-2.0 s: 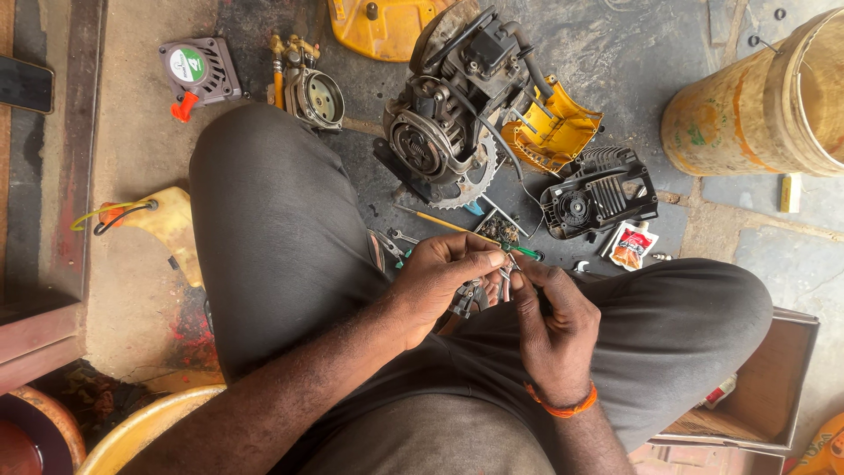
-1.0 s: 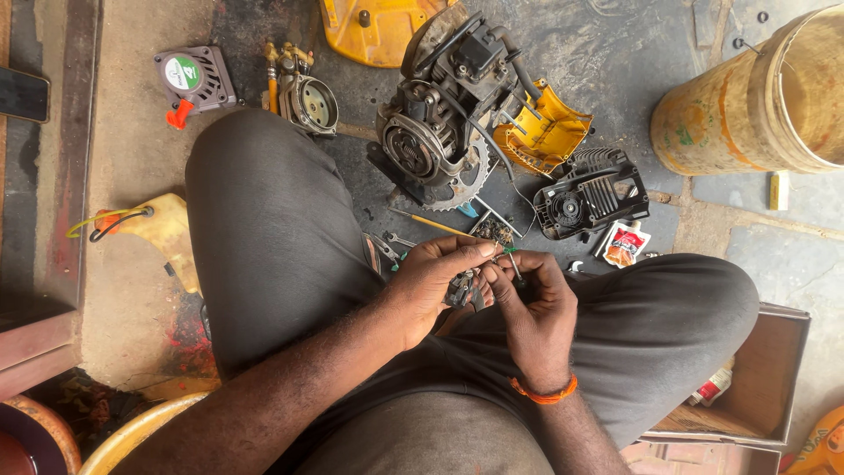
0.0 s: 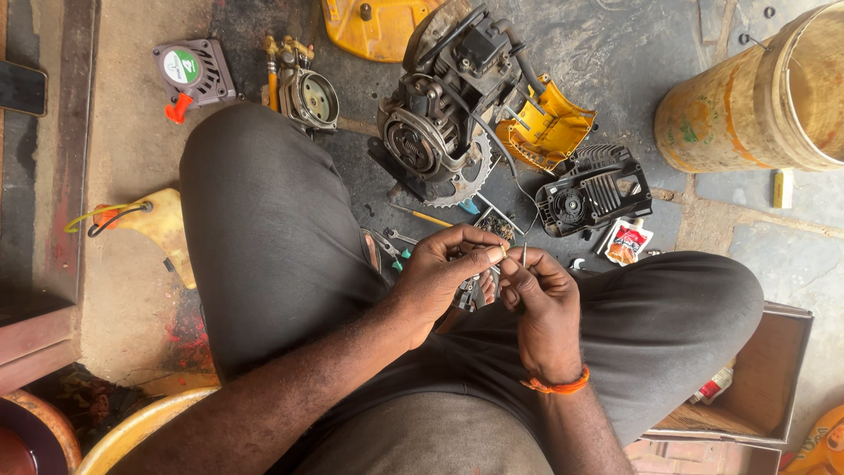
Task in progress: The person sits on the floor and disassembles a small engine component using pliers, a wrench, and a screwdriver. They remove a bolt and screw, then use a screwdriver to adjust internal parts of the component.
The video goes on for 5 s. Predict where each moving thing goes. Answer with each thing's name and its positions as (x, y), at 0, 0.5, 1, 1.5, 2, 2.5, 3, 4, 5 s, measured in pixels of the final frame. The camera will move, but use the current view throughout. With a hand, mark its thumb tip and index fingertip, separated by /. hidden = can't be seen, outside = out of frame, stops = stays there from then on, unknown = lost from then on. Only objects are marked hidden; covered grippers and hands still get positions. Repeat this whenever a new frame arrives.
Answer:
small metal carburetor: (471, 290) (468, 286) (465, 287) (456, 286) (455, 289) (464, 291) (470, 275) (470, 277) (433, 265)
dark green-handled screwdriver: (524, 260) (529, 263) (538, 275) (543, 283) (538, 295) (553, 265) (537, 258) (546, 255) (525, 251)
tiny metal screw: (505, 256) (504, 256) hidden hidden hidden (506, 264) (509, 268) (516, 271) hidden
left hand: (494, 252)/(501, 250) (488, 246)/(495, 249) (485, 247)/(492, 257) (481, 246)/(490, 261) (477, 249)/(489, 263) (497, 270)/(499, 264) (505, 273)/(502, 260) (505, 274)/(505, 264) (455, 221)/(462, 224)
right hand: (512, 265)/(506, 260) (515, 269)/(512, 269) (519, 271)/(521, 269) (526, 282)/(529, 277) (514, 287)/(524, 287) (545, 270)/(543, 272) (528, 260)/(521, 262) (536, 262)/(531, 258) (527, 226)/(519, 226)

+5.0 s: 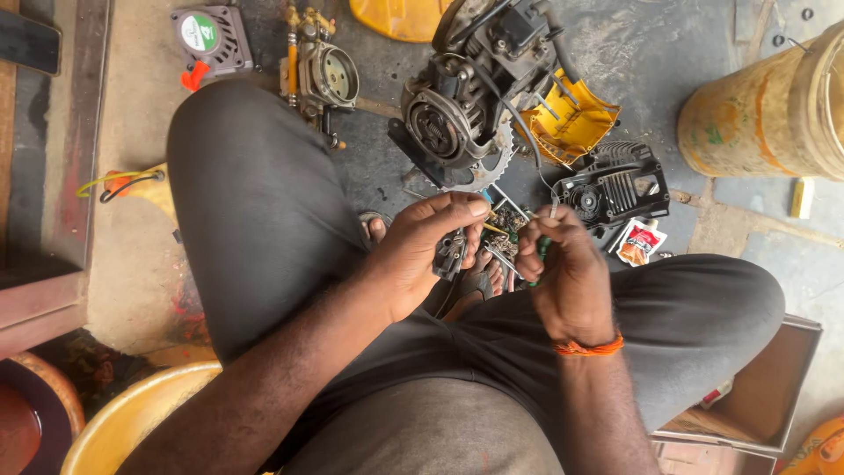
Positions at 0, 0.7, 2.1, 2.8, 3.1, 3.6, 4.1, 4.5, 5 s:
dark green-handled screwdriver: (543, 245) (556, 258) hidden hidden hidden hidden (540, 238) (547, 240) (539, 229)
left hand: (475, 210)/(482, 213) (486, 224)/(488, 231) (474, 218)/(475, 219) (458, 204)/(462, 207) (460, 209)/(465, 215) (467, 211)/(473, 213) (474, 206)/(478, 206) (474, 208)/(475, 209) (475, 199)/(475, 202)
right hand: (547, 220)/(539, 219) (567, 230)/(558, 238) (480, 244)/(486, 228) (452, 232)/(456, 225) (452, 237)/(454, 230) (458, 229)/(456, 222) (509, 246)/(500, 236) (501, 235)/(510, 217) (499, 224)/(509, 208)

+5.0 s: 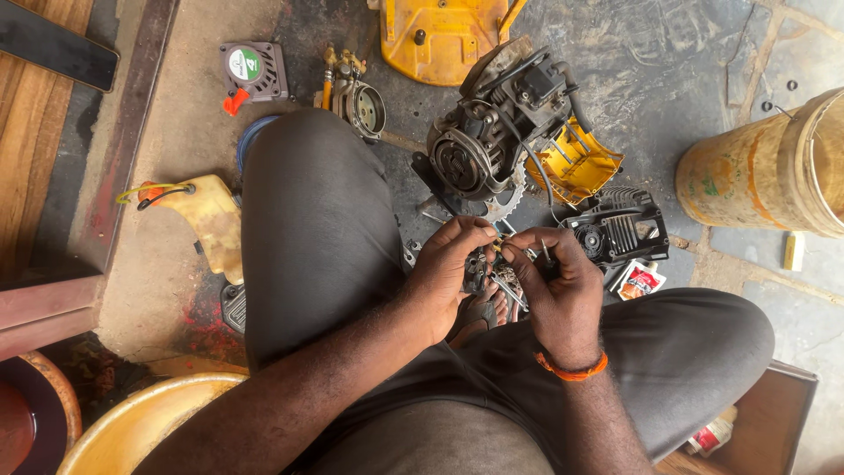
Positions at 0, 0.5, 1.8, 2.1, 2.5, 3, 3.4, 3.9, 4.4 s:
dark green-handled screwdriver: (549, 263) (554, 265) (570, 274) (567, 276) (558, 279) (551, 277) (557, 264) stops
tiny metal screw: (501, 241) (507, 246) (522, 248) (520, 250) (516, 248) (515, 243) (517, 244) (516, 248) (513, 256)
left hand: (489, 231)/(489, 234) (495, 237)/(495, 242) (497, 231)/(503, 241) (497, 232)/(503, 244) (495, 230)/(502, 242) (499, 233)/(503, 248) (502, 236)/(513, 245) (504, 238)/(514, 249) (486, 223)/(502, 237)
right hand: (510, 256)/(521, 241) (511, 261)/(524, 241) (528, 265)/(534, 253) (526, 264)/(534, 252) (519, 264)/(532, 253) (517, 259)/(530, 252) (518, 260)/(526, 241) (519, 263)/(526, 246) (523, 265)/(520, 253)

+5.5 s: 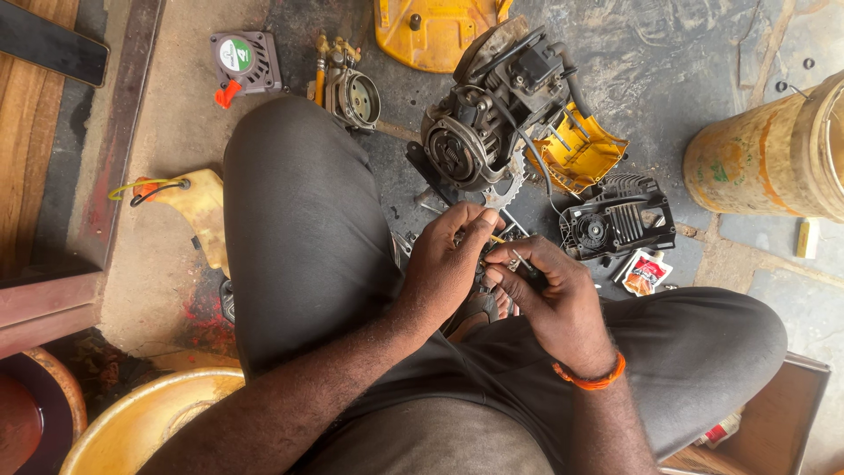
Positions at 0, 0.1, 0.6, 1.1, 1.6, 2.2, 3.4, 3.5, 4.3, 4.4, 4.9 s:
small metal carburetor: (480, 274) (480, 275) (476, 269) (478, 267) (496, 274) (506, 288) stops
dark green-handled screwdriver: (533, 274) (533, 275) (520, 277) (524, 273) (562, 271) (614, 333) (595, 339) stops
left hand: (490, 215)/(500, 228) (489, 217)/(499, 230) (484, 210)/(499, 232) (484, 211)/(497, 234) (502, 263)/(520, 247) (515, 307)/(538, 281) (514, 307)/(534, 276) stops
right hand: (495, 277)/(492, 258) (494, 275)/(490, 257) (485, 277)/(493, 255) (491, 278)/(493, 254) (574, 295)/(561, 263) (602, 351)/(601, 315) (580, 355)/(588, 323) stops

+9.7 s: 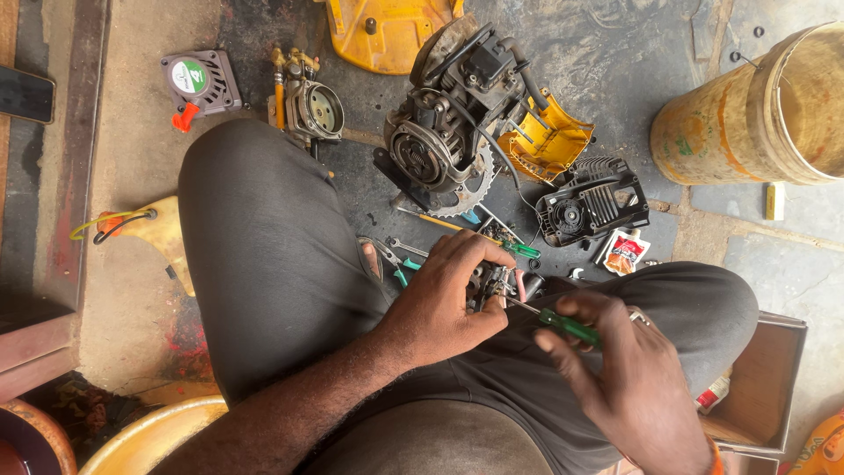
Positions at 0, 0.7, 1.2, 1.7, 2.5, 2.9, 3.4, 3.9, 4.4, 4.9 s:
dark green-handled screwdriver: (566, 323) (569, 323) (565, 323) (564, 323) (564, 321) (564, 326) (564, 325) (563, 326) (566, 326) (601, 334)
right hand: (545, 340)/(569, 316) (552, 327)/(578, 315) (544, 335)/(573, 315) (548, 336)/(570, 315) (539, 331)/(569, 309) (539, 330)/(569, 320) (544, 334)/(566, 317) (544, 337)/(568, 320) (541, 327)/(567, 313) (569, 324)/(592, 332)

